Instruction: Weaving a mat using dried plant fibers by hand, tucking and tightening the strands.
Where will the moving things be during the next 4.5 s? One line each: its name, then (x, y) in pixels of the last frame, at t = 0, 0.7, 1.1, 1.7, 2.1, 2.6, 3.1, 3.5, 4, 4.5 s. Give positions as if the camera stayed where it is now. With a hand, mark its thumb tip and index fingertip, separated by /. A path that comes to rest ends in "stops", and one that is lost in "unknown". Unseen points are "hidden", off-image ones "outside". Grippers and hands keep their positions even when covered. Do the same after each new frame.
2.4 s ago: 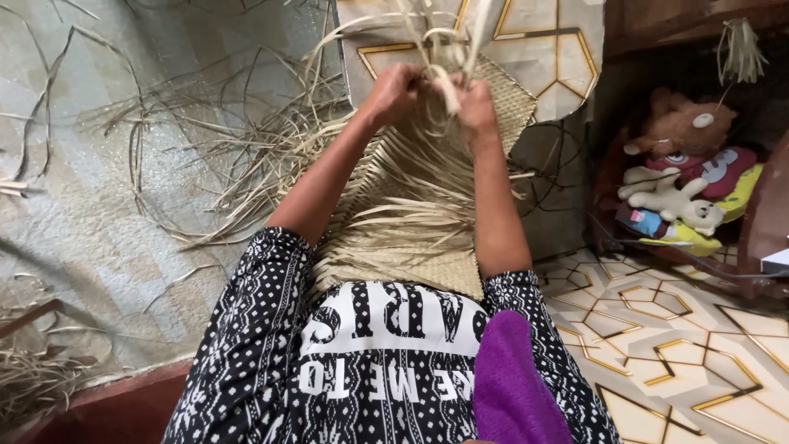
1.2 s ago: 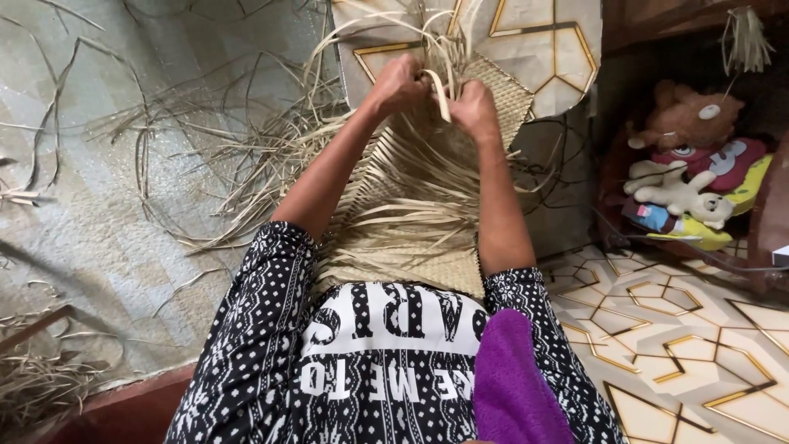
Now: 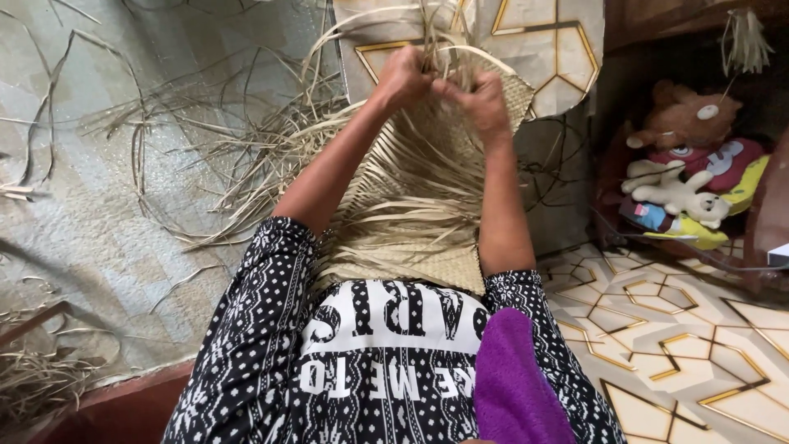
left hand: (432, 77)/(431, 86) (438, 76)/(439, 81) (429, 76)/(434, 82) (437, 72)/(434, 77) (435, 72)/(437, 80) (443, 80)/(444, 81) (435, 73)/(440, 76) (433, 70)/(433, 78) (424, 71)/(428, 76) (431, 71)/(428, 68)
right hand: (443, 82)/(445, 81) (447, 59)/(446, 60) (439, 71)/(450, 59) (444, 76)/(451, 78) (452, 80)/(455, 97) (455, 75)/(455, 67) (446, 71)/(450, 58) (436, 60)/(437, 56) (442, 77)/(448, 70) (452, 82)/(461, 92)

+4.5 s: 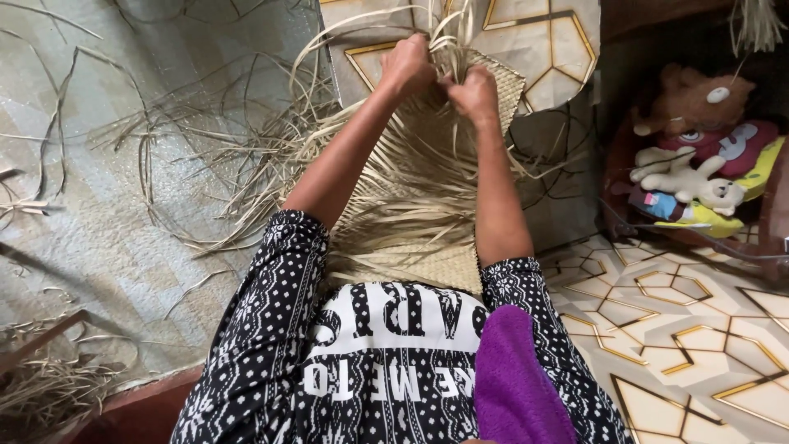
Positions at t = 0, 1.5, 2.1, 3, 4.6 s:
left hand: (425, 68)/(422, 64) (422, 64)/(433, 58) (427, 69)/(429, 57) (430, 72)/(437, 33) (452, 62)/(442, 41)
right hand: (447, 77)/(457, 87) (432, 57)/(442, 41) (449, 86)/(466, 82) (454, 81)/(458, 83) (460, 77)/(495, 80)

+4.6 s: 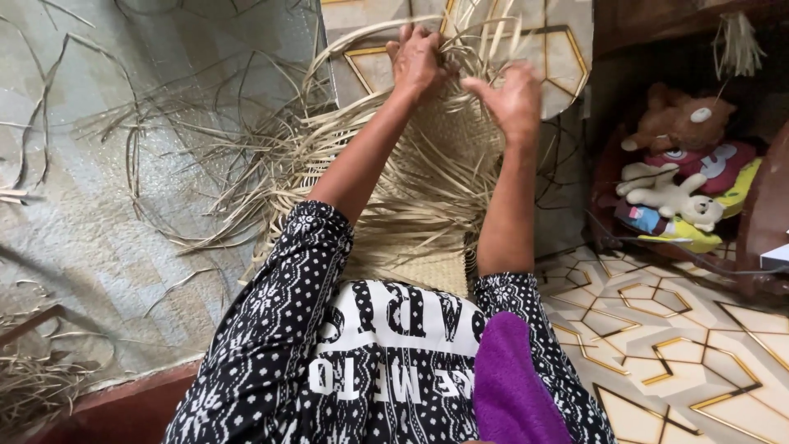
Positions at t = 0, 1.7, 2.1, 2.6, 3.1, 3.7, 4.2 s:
partly woven straw mat: (424, 180) (409, 176) stops
right hand: (464, 82)/(497, 86) (436, 118)/(453, 92) (435, 147)/(462, 106) (513, 154)/(527, 167) (463, 72)/(454, 63) (456, 69)/(463, 63) (453, 69)/(459, 70)

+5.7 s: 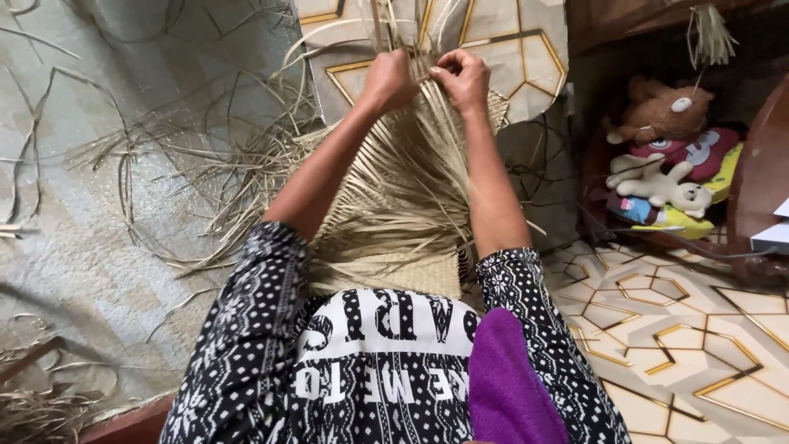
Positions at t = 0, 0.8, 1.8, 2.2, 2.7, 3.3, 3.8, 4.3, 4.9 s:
single long dried fiber strip: (422, 79) (303, 121) (391, 113) (417, 142) (420, 153) (425, 154) (424, 166) stops
left hand: (407, 82)/(403, 83) (165, 179)/(170, 175) (376, 118)/(378, 122) (407, 145)/(406, 150) (413, 155)/(410, 154) (422, 155)/(416, 157) (420, 167)/(414, 165) stops
right hand: (433, 71)/(437, 65) (430, 71)/(435, 66) (414, 120)/(407, 115) (425, 146)/(417, 143) (424, 155)/(422, 159) (428, 158)/(426, 160) (427, 168)/(428, 172) (431, 165)/(429, 167) (429, 165)/(428, 164)

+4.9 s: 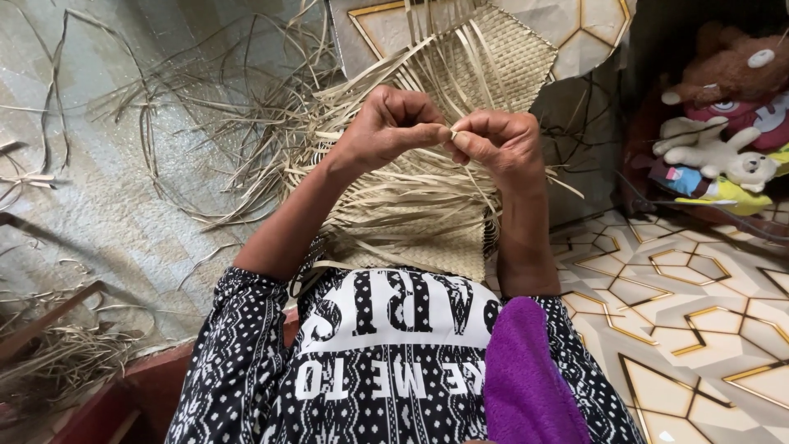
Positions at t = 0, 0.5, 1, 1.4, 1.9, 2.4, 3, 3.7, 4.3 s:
partly woven straw mat: (427, 160) (427, 160) (427, 160) (427, 160) (427, 160) (427, 160) (427, 160) (416, 153) (414, 150)
single long dried fiber strip: (452, 133) (454, 101) (426, 102) (420, 103) (410, 100) (356, 83) (245, 111) (426, 23) (415, 28)
left hand: (446, 134)/(439, 140) (445, 101)/(444, 96) (419, 86)/(420, 94) (416, 84)/(416, 86) (401, 72)/(397, 82) (287, 20)/(286, 38) (105, 24)/(53, 12) (405, 26)/(405, 30) (376, 45)/(396, 46)
right hand: (457, 137)/(456, 136) (459, 112)/(454, 103) (434, 114)/(429, 103) (424, 107)/(425, 106) (417, 115)/(417, 114) (404, 125)/(402, 124) (637, 147)/(630, 140) (443, 14)/(439, 3) (436, 11)/(434, 8)

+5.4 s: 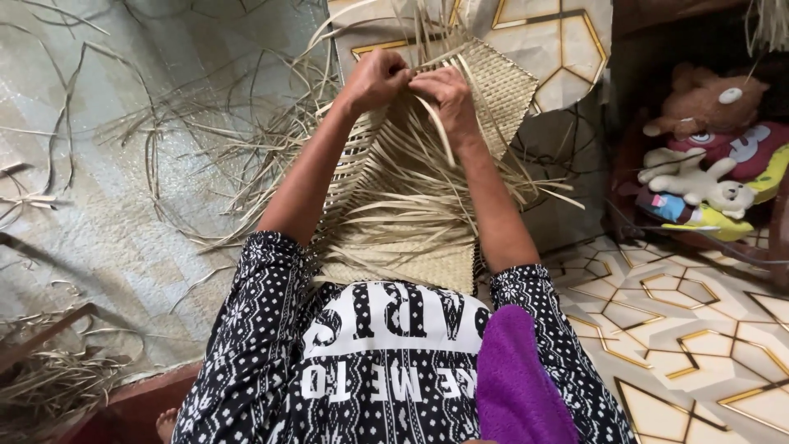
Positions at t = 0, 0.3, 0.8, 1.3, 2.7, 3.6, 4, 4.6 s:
left hand: (406, 77)/(407, 83) (411, 73)/(410, 82) (413, 76)/(410, 81) (417, 72)/(418, 81) (429, 67)/(424, 74) (429, 68)/(431, 79) (430, 67)/(428, 74) (435, 65)/(434, 77)
right hand: (415, 97)/(410, 85) (416, 89)/(425, 96) (424, 19)/(419, 18) (422, 84)/(429, 86) (430, 76)/(434, 76) (434, 58)/(440, 50) (447, 60)/(450, 64) (442, 32)/(445, 21)

